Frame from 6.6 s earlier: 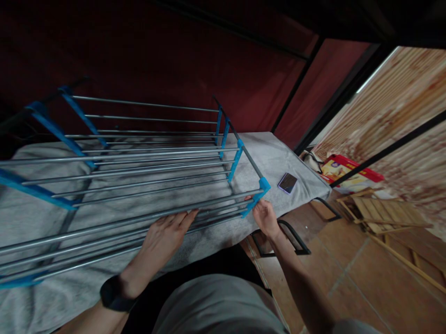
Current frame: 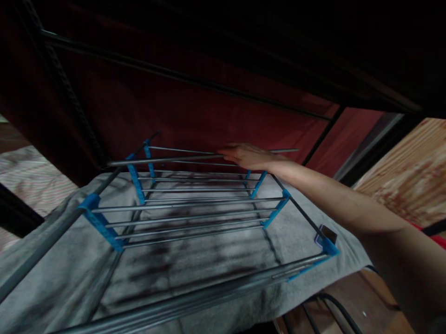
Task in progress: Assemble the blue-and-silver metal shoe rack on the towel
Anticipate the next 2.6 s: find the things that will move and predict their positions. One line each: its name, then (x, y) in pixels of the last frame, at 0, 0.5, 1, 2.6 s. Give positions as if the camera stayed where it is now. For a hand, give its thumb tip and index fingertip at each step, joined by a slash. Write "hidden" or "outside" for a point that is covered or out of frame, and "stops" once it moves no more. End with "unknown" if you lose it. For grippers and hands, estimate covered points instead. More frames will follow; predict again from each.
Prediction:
silver metal rod: (208, 157) (200, 170) (203, 170) (205, 175)
right hand: (224, 159)/(215, 154) (205, 175)/(188, 171) (270, 156)/(268, 161) (264, 169)/(264, 169)

